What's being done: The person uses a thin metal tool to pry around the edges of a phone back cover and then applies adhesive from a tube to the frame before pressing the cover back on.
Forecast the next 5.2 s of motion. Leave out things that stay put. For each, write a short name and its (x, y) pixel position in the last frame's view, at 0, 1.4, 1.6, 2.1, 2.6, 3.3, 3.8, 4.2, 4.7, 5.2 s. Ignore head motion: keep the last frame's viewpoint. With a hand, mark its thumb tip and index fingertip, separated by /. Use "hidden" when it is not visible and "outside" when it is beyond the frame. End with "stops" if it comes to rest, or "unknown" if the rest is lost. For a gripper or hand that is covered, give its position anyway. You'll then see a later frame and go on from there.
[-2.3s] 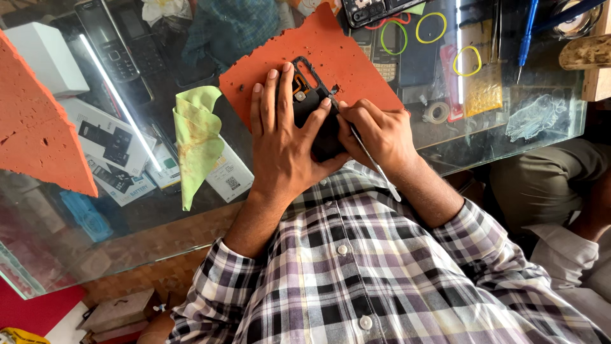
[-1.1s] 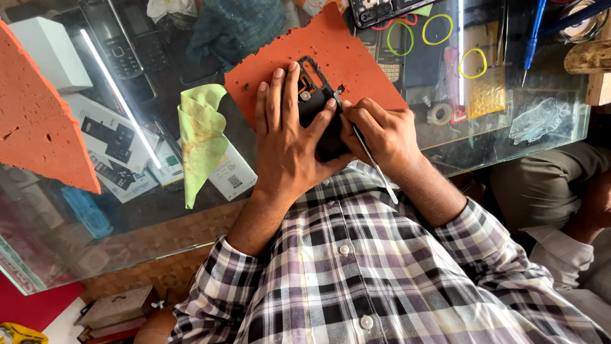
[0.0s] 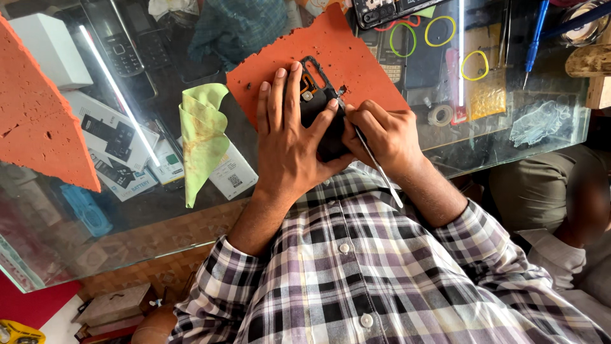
thin metal pry tool: (372, 158) (402, 184) (408, 187) (399, 190) (409, 194) (428, 174) (417, 184) (413, 182) (413, 178) (415, 174)
left hand: (359, 151)/(333, 100) (359, 154)/(333, 97) (360, 154)/(331, 96) (361, 154)/(332, 98) (360, 154)/(333, 99) (359, 153)/(329, 100) (349, 140)/(329, 105) (348, 106)/(335, 101) (350, 116)/(340, 101) (348, 98)/(341, 104)
right hand: (348, 122)/(352, 118) (369, 139)/(374, 139) (373, 143)/(375, 141) (374, 151)/(368, 142) (376, 153)/(380, 150) (383, 143)/(381, 137) (382, 144)/(380, 136) (379, 146)/(376, 137) (380, 145)/(382, 136) (378, 140)/(384, 140)

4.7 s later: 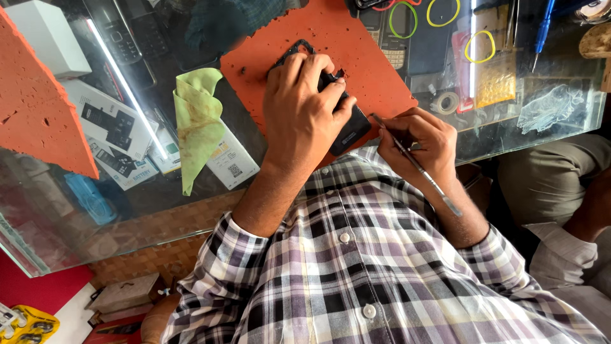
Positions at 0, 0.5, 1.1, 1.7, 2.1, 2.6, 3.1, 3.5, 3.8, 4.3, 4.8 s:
thin metal pry tool: (416, 164) (418, 161) (417, 162) (384, 171) (377, 168) (379, 172) (379, 174) (371, 168) stops
left hand: (351, 101)/(340, 85) (348, 82)/(342, 88) (280, 69)/(285, 52) (285, 66)/(284, 47) (292, 40)/(283, 46) (290, 52)/(286, 51) (286, 40)/(283, 46) (285, 38)/(281, 37) (288, 28)/(277, 30) (291, 29)/(278, 21) (281, 18)/(272, 12)
right hand: (382, 132)/(384, 122) (381, 127)/(386, 126) (384, 127)/(380, 118) (358, 139)/(357, 130) (354, 139)/(353, 130) (351, 141)/(352, 131) (351, 138)/(352, 130) (351, 137)/(350, 130) (351, 136)/(350, 130) (348, 140)/(347, 131) (350, 141)/(347, 133)

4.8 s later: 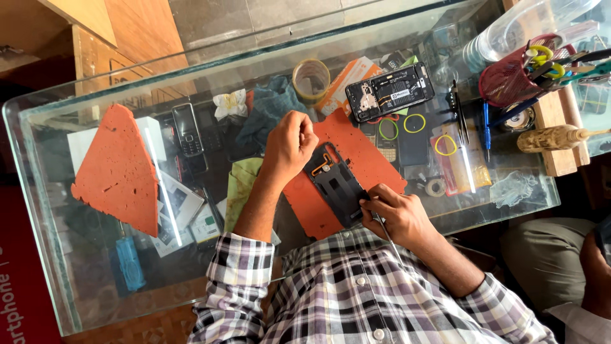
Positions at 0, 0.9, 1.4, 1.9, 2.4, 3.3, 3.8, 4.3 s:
black phone back cover: (338, 185) (331, 189) (331, 189) (330, 191) (328, 191) (326, 193) (330, 183) (331, 185)
thin metal pry tool: (386, 233) (385, 235) (384, 233) (383, 232) (383, 235) (366, 238) (364, 229) (364, 229)
left hand: (311, 128)/(305, 125) (294, 147)/(289, 145) (302, 166)/(297, 157) (295, 166)/(286, 167) (285, 178)/(277, 180) (285, 181)/(278, 182) (287, 181)/(280, 185) (297, 173)/(294, 160)
right hand: (366, 210)/(364, 203) (365, 212)/(364, 207) (363, 212)/(363, 203) (363, 208)/(365, 206) (362, 208)/(366, 206) (330, 225)/(326, 202) (337, 212)/(332, 191) unknown

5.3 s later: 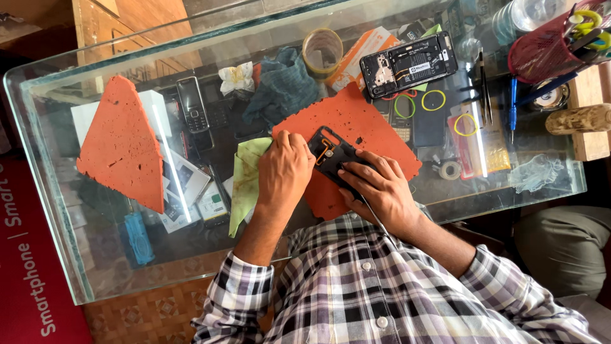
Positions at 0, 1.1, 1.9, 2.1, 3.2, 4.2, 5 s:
left hand: (307, 146)/(296, 148) (301, 156)/(299, 153) (300, 151)/(291, 153) (295, 157)/(285, 159) (305, 139)/(296, 143) (291, 158)/(287, 153) (300, 155)/(295, 152)

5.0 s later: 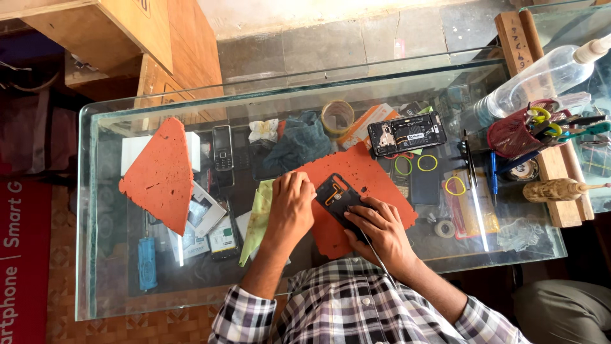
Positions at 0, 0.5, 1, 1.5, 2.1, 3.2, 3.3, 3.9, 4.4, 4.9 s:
thin metal pry tool: (374, 252) (377, 254) (377, 255) (407, 251) (413, 252) (392, 248) (395, 249) (398, 252) (397, 259) (386, 240)
left hand: (315, 192)/(311, 190) (287, 176)/(284, 158) (310, 195)/(309, 194) (315, 190)/(310, 190) (368, 233)/(346, 181) (367, 231)/(354, 186) (367, 230)/(354, 186) (368, 229)/(355, 184) (366, 229)/(354, 185) (366, 230)/(358, 190)
right hand: (350, 233)/(348, 213) (350, 232)/(348, 213) (350, 233)/(348, 214) (379, 217)/(372, 205) (394, 225)/(395, 215) (376, 224)/(375, 215) (377, 225)/(378, 217) (378, 227)/(379, 217) (378, 230)/(380, 222) (369, 216)/(369, 207)

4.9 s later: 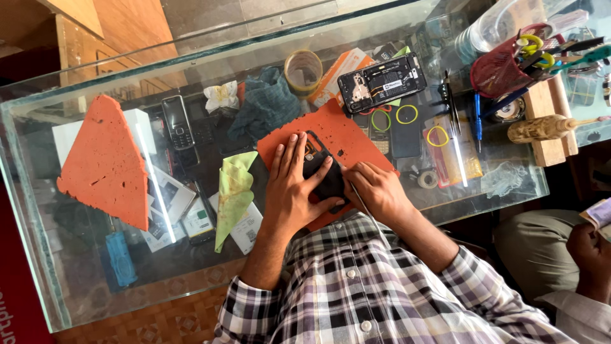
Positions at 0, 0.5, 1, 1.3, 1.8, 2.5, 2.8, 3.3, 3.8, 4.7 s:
right hand: (346, 185)/(345, 176) (348, 189)/(349, 179) (348, 189)/(348, 181) (345, 182)/(344, 174) (346, 182)/(343, 173) (344, 181)/(343, 172) (343, 186)/(342, 176) (344, 183)/(343, 174) (346, 187)/(344, 177) (358, 194)/(355, 177)

